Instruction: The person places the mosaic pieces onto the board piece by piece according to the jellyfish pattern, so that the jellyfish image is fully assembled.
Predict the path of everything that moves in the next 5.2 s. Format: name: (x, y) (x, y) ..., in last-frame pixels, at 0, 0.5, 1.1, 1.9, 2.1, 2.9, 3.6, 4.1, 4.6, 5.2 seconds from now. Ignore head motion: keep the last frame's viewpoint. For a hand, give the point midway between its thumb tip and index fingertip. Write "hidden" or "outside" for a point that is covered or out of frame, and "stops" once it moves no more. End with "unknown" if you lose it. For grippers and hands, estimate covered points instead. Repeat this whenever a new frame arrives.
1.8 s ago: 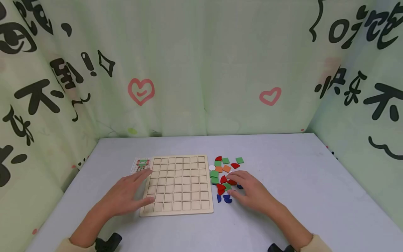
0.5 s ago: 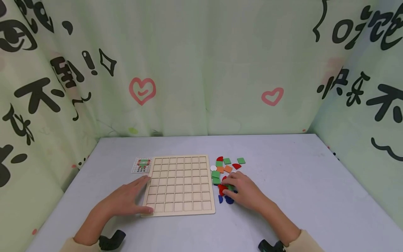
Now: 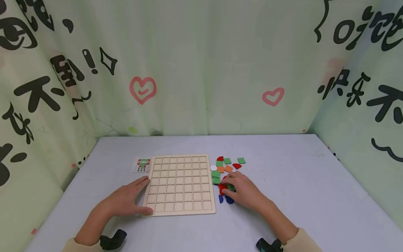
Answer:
red quarter-circle piece: (222, 187) (222, 187) (217, 179) (211, 174) (209, 174) (205, 171) (201, 165) (198, 164) (197, 165) (194, 166)
right hand: (227, 187) (227, 187) (220, 180) (216, 176) (215, 175) (210, 171) (206, 166) (203, 165) stops

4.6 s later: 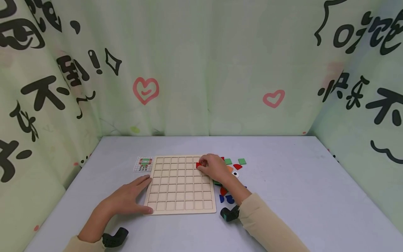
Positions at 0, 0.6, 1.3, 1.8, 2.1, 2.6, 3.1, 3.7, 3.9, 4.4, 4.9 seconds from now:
right hand: (204, 165) (201, 165) (207, 163) (214, 164) (219, 167) (222, 172) (223, 173) (222, 174) (222, 174) (222, 174) (217, 173)

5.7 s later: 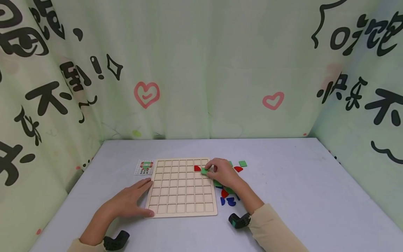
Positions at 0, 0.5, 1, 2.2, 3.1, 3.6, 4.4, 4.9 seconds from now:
green square tile: (205, 172) (202, 170) (199, 169) (194, 168) (190, 168) stops
right hand: (211, 171) (208, 169) (205, 169) (201, 167) (197, 167) (204, 168) (218, 173) (224, 180)

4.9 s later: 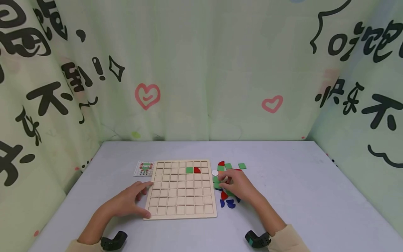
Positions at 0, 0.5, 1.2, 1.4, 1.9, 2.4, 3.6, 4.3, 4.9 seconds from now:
green square tile: (217, 185) (217, 185) (214, 181) (212, 179) (206, 176) (202, 174) (192, 171) (185, 170) (181, 170)
right hand: (223, 182) (224, 185) (220, 180) (218, 177) (213, 175) (209, 173) (199, 169) (193, 169) (189, 170)

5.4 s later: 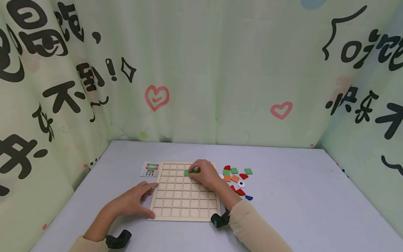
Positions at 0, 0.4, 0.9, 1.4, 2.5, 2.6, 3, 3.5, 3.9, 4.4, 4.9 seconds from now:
green square tile: hidden hidden hidden (222, 183) (222, 184) (222, 184) (221, 182) (218, 179) (214, 177) (209, 176) (204, 174)
right hand: (194, 173) (201, 172) (212, 171) (222, 173) (226, 183) (226, 183) (226, 181) (222, 177) (218, 176) (213, 175) (210, 174)

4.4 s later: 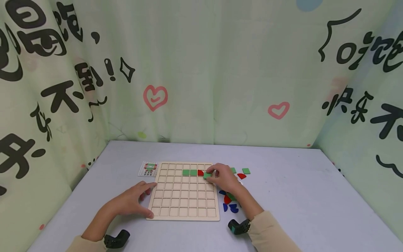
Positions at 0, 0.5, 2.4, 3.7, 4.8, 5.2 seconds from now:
green square tile: (207, 176) (203, 174) (189, 173) (178, 172) stops
right hand: (212, 175) (209, 174) (198, 172) (186, 171) (194, 171) (204, 172)

